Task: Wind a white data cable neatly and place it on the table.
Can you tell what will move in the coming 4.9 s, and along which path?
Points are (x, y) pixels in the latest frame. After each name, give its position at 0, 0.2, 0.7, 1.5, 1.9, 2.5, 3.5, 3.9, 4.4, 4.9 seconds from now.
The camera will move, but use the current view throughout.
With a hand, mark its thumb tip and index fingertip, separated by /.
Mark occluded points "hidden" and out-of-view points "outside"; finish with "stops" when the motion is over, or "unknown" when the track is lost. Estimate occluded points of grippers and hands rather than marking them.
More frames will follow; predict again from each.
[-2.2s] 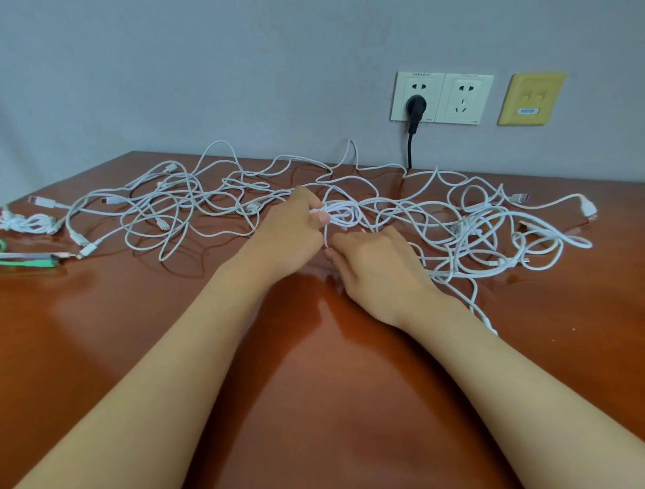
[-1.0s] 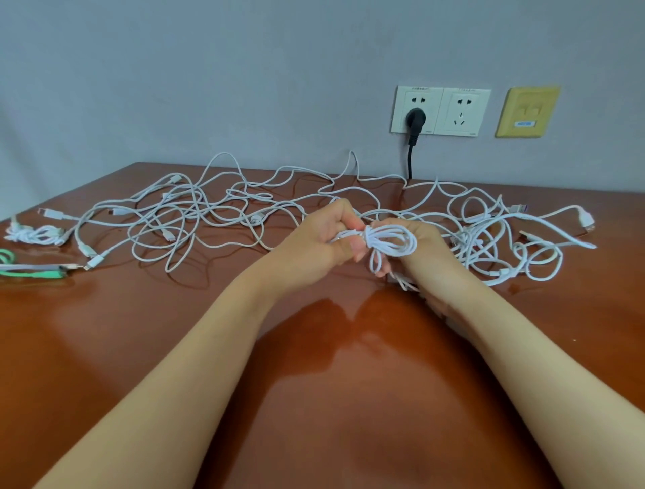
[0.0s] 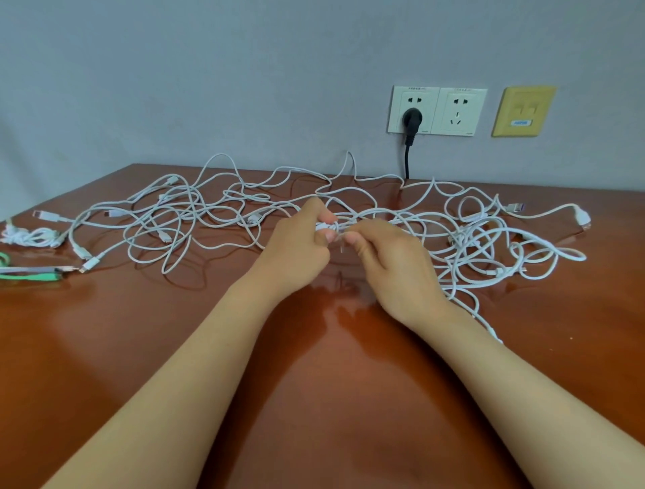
white cable with gold audio plug: (333, 228) (353, 250) (380, 245) (354, 215) (361, 210) (359, 230) (361, 237) stops
left hand: (327, 229)/(334, 219) (344, 247)/(351, 244) (372, 250)/(381, 226) (340, 220)/(351, 213) (357, 219)/(371, 206) (360, 236)/(375, 210) (367, 247)/(377, 215) (364, 245)/(387, 207) (363, 240)/(382, 209) (369, 240)/(379, 209)
right hand: (349, 230)/(335, 236) (358, 225)/(349, 234) (368, 242)/(363, 241) (349, 230)/(349, 228) (369, 213)/(360, 217) (357, 217)/(361, 235) (354, 229)/(362, 246) (360, 226)/(378, 246) (366, 217)/(361, 227) (368, 216)/(354, 231)

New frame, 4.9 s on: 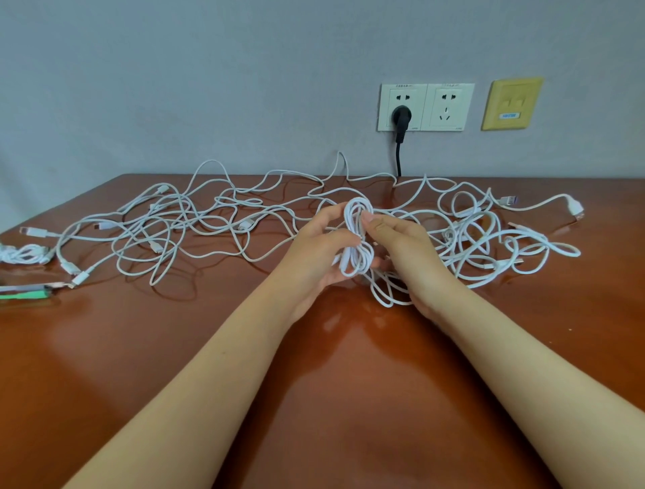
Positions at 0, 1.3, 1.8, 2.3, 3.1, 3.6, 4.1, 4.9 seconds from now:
left hand: (363, 241)/(372, 209) (354, 240)/(359, 215) (356, 245)/(369, 214) (358, 245)/(373, 216) (355, 236)/(372, 215) (361, 242)/(384, 212) (367, 240)/(384, 209) (352, 212)/(364, 199)
right hand: (360, 216)/(347, 232) (355, 224)/(355, 232) (357, 241)/(361, 247) (355, 245)/(360, 248) (351, 232)/(355, 239) (360, 219)/(349, 233) (367, 206)/(365, 223) (359, 212)/(355, 224)

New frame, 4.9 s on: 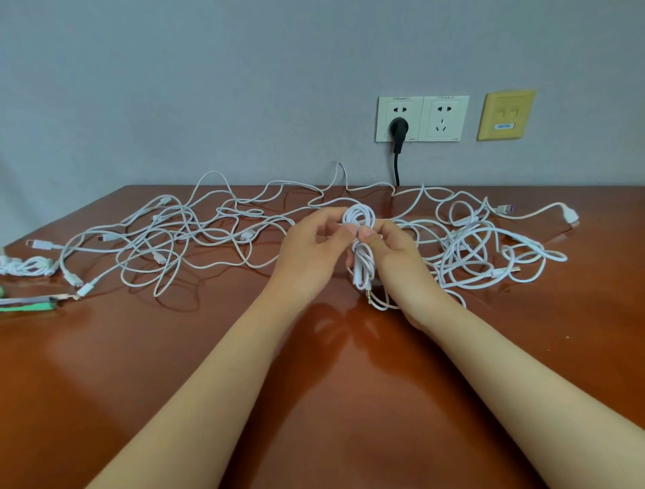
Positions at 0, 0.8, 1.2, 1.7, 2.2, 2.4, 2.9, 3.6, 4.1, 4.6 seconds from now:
white cable with gold audio plug: (361, 248) (345, 238) (327, 241) (285, 260) (111, 321) (17, 359) outside outside stops
white data cable: (152, 263) (152, 263) (152, 263) (152, 263) (152, 263) (152, 263) (152, 263) (181, 265) (285, 273) (328, 250)
left hand: (351, 223)/(363, 211) (339, 227)/(338, 214) (312, 232)/(305, 217) (265, 254)/(257, 239) (66, 317)/(55, 306) outside outside (151, 304)/(161, 276) (251, 278)/(246, 294) (317, 250)/(323, 277)
right hand: (358, 223)/(355, 235) (332, 250)/(361, 227) (336, 253)/(342, 244) (306, 269)/(301, 262) (133, 324)/(122, 319) (41, 362)/(30, 358) outside (201, 287)/(222, 284) (335, 276)/(326, 261) (338, 242)/(326, 244)

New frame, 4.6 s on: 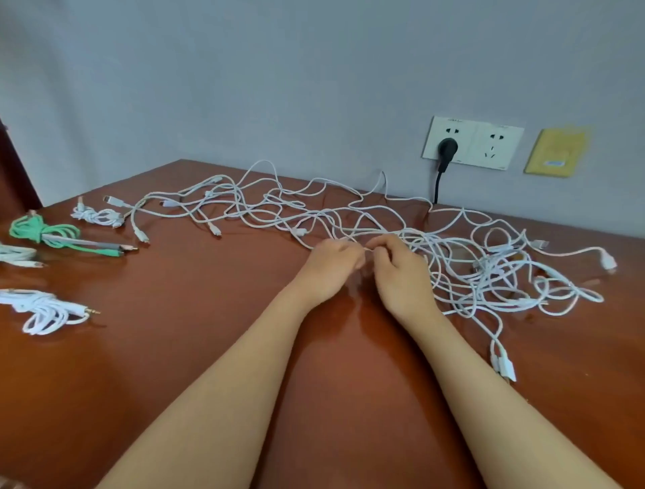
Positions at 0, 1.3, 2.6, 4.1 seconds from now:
white data cable: (365, 249) (330, 245) (332, 250) (339, 265)
left hand: (357, 248)/(359, 273) (299, 213)/(321, 215) (332, 223)/(333, 231) (378, 235)/(354, 267)
right hand: (377, 244)/(364, 244) (345, 246)/(328, 251) (348, 245)/(368, 230) (363, 239)/(357, 245)

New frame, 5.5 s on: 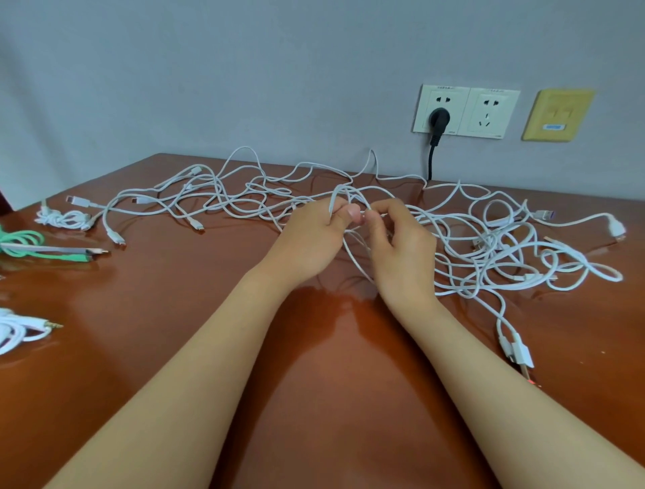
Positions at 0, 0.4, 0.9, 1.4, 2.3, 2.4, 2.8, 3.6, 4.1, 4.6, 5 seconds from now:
white data cable: (346, 220) (346, 224) (351, 228) (332, 224) (323, 226) (326, 236) (306, 225) (315, 221) (303, 220) (290, 226) (302, 232)
left hand: (351, 202)/(361, 220) (359, 195)/(368, 219) (359, 199)/(379, 208) (333, 185)/(347, 204) (327, 196)/(338, 216) (330, 200)/(339, 224) (295, 185)/(308, 199) (320, 178)/(314, 184) (299, 170)/(302, 170) (287, 174)/(298, 182) (324, 195)/(332, 216)
right hand: (368, 210)/(363, 216) (360, 219)/(363, 214) (359, 215)/(367, 224) (357, 218)/(361, 208) (335, 225)/(351, 211) (327, 226)/(347, 217) (328, 225)/(340, 259) (317, 238)/(336, 251) (311, 242)/(319, 249) (320, 247)/(321, 261) (329, 230)/(324, 237)

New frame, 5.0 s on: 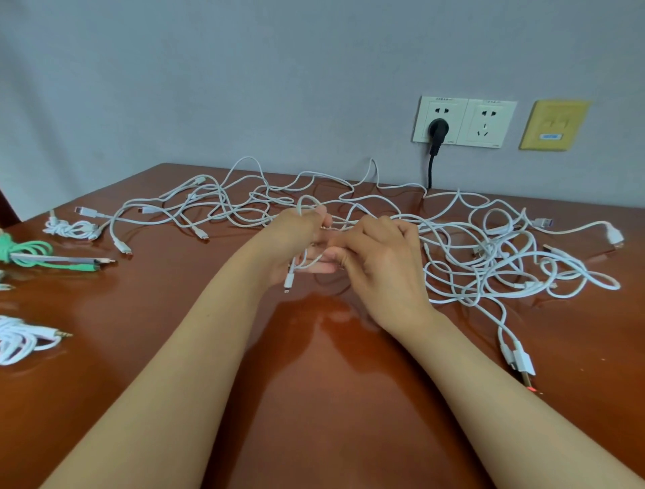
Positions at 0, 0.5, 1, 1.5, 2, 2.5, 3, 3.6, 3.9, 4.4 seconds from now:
white data cable: (305, 242) (325, 255) (315, 237) (336, 245) (329, 231) (337, 222) (332, 251) (319, 224) (320, 217) (309, 215)
left hand: (327, 206)/(335, 226) (343, 193)/(340, 263) (312, 176)/(322, 236) (359, 220)/(350, 260) (329, 191)/(359, 217) (346, 204)/(351, 235) (339, 205)/(342, 219) (328, 187)/(308, 191) (317, 167)/(304, 183) (303, 151)/(300, 179)
right hand: (333, 240)/(327, 246) (343, 238)/(345, 240) (356, 229)/(351, 252) (362, 222)/(359, 232) (359, 231)/(359, 223) (348, 234)/(356, 229) (348, 240)/(349, 229) (340, 229)/(329, 229) (338, 218)/(351, 245) (323, 254)/(343, 283)

